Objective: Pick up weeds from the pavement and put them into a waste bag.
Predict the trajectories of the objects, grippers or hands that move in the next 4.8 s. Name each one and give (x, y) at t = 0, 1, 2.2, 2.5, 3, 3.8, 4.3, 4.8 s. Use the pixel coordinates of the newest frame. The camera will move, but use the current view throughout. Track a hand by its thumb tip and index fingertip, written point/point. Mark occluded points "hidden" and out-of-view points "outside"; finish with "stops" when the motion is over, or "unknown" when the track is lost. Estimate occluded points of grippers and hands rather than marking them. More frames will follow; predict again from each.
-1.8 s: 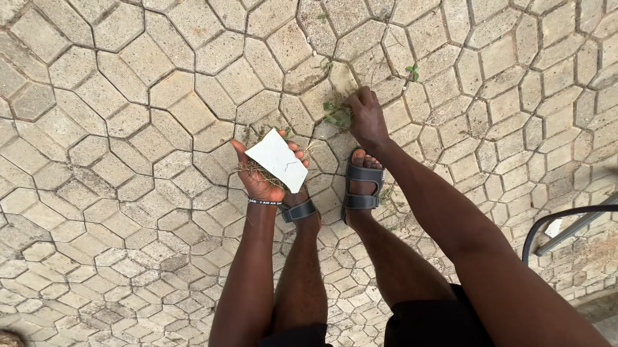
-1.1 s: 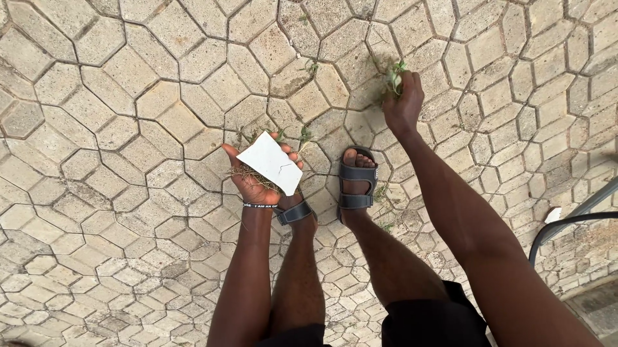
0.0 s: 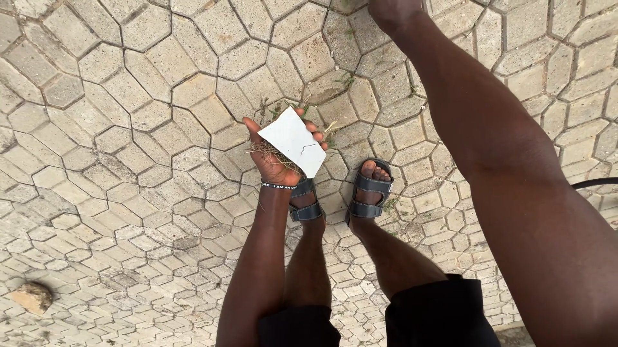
white shard with dry weeds: (291, 143) (193, 13) outside (278, 52) (250, 98) outside hidden hidden
bunch of leafy green weeds: hidden outside outside (400, 11) (332, 27) hidden hidden hidden
left hand: (239, 124)/(299, 111) outside outside (211, 5)/(299, 9) (182, 66)/(265, 57) unknown
right hand: (375, 2)/outside outside outside (413, 31)/(411, 3) (339, 50)/(329, 17) unknown

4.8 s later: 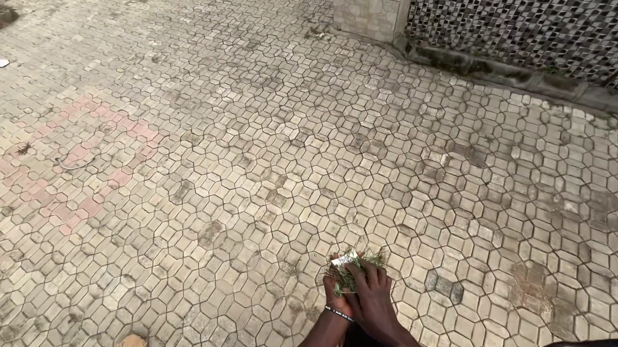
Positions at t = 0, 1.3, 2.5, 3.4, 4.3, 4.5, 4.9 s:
white shard with dry weeds: (343, 260) outside outside outside hidden hidden hidden
bunch of leafy green weeds: (351, 273) (326, 12) outside outside stops
left hand: (331, 264)/(352, 254) outside outside outside outside outside outside
right hand: (345, 290)/(349, 262) outside outside outside outside outside outside

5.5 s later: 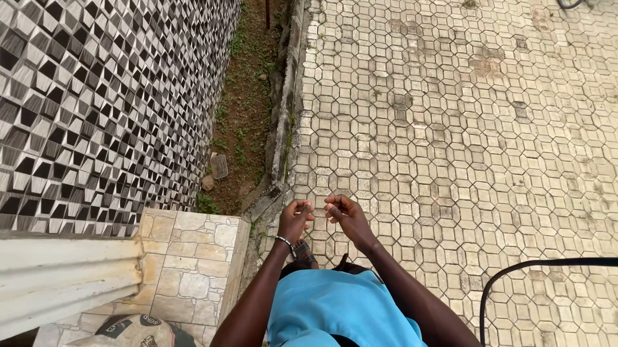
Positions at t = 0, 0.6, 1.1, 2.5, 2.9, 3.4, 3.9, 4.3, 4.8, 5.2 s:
clear plastic container: (219, 166) (219, 166) (219, 166) (222, 152) (214, 151) (137, 314) outside outside hidden hidden
left hand: (309, 204)/(310, 205) (248, 147)/(249, 151) (233, 162)/(236, 165) (221, 171)/(219, 174) (224, 171)/(218, 173) (172, 332)/(174, 329) outside outside (189, 228)/(190, 226) (319, 157)/(318, 156)
right hand: (331, 207)/(328, 203) (264, 137)/(262, 139) (240, 152)/(239, 153) (229, 152)/(228, 151) (228, 147)/(219, 138) (150, 293)/(134, 292) outside (147, 317)/(145, 317) (237, 194)/(235, 190) (379, 157)/(375, 154)

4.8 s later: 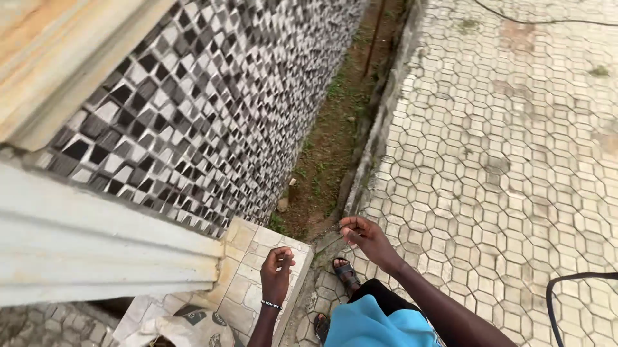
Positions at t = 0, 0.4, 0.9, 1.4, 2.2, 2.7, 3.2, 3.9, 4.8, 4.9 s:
bunch of weeds and grass: hidden (598, 73) (598, 73) (598, 73) (598, 73) (598, 73) (598, 73) (598, 73) (583, 12) (576, 4)
left hand: (290, 255)/(289, 253) (421, 216)/(419, 215) (522, 149)/(516, 153) (567, 64)/(559, 71) outside outside outside outside outside outside
right hand: (344, 237)/(340, 231) (492, 232)/(486, 227) (586, 155)/(577, 153) (613, 63)/(605, 67) outside outside outside outside outside outside

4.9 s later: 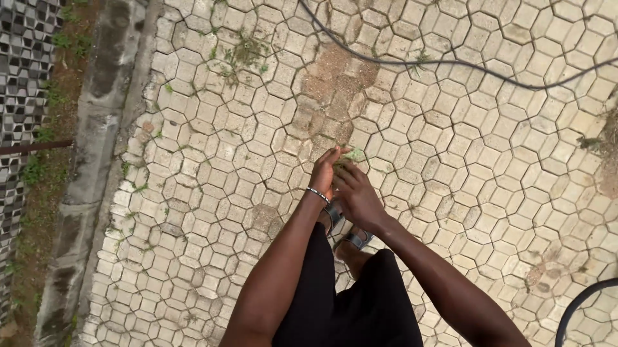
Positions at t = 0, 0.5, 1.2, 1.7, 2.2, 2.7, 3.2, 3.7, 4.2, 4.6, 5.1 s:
bunch of weeds and grass: (344, 164) (257, 140) (250, 129) (248, 129) (260, 103) (259, 106) (262, 96) (280, 50) (329, 8) outside outside
clump of wilted weeds: (245, 53) (245, 53) (246, 54) (251, 74) (253, 56) hidden hidden hidden hidden hidden hidden
left hand: (335, 147)/(346, 149) (218, 114)/(226, 113) (216, 104)/(217, 101) (215, 103)/(217, 102) (229, 76)/(237, 73) (232, 68)/(241, 72) (231, 57)/(239, 59) outside/(274, 1) outside outside outside
right hand: (336, 196)/(330, 178) (245, 110)/(239, 88) (240, 69)/(243, 36) (253, 72)/(244, 70) (247, 58)/(248, 51) (252, 51)/(250, 45) (258, 39)/(253, 33) outside outside outside outside

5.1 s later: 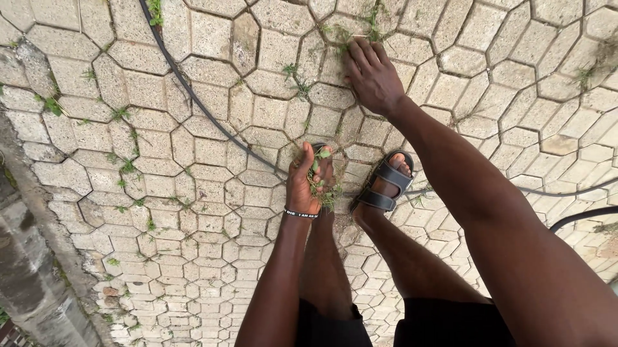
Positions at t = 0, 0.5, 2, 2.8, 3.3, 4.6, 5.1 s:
bunch of weeds and grass: (322, 176) (329, 162) hidden hidden hidden hidden hidden
left hand: (305, 145)/(323, 158) (314, 132)/(319, 158) unknown

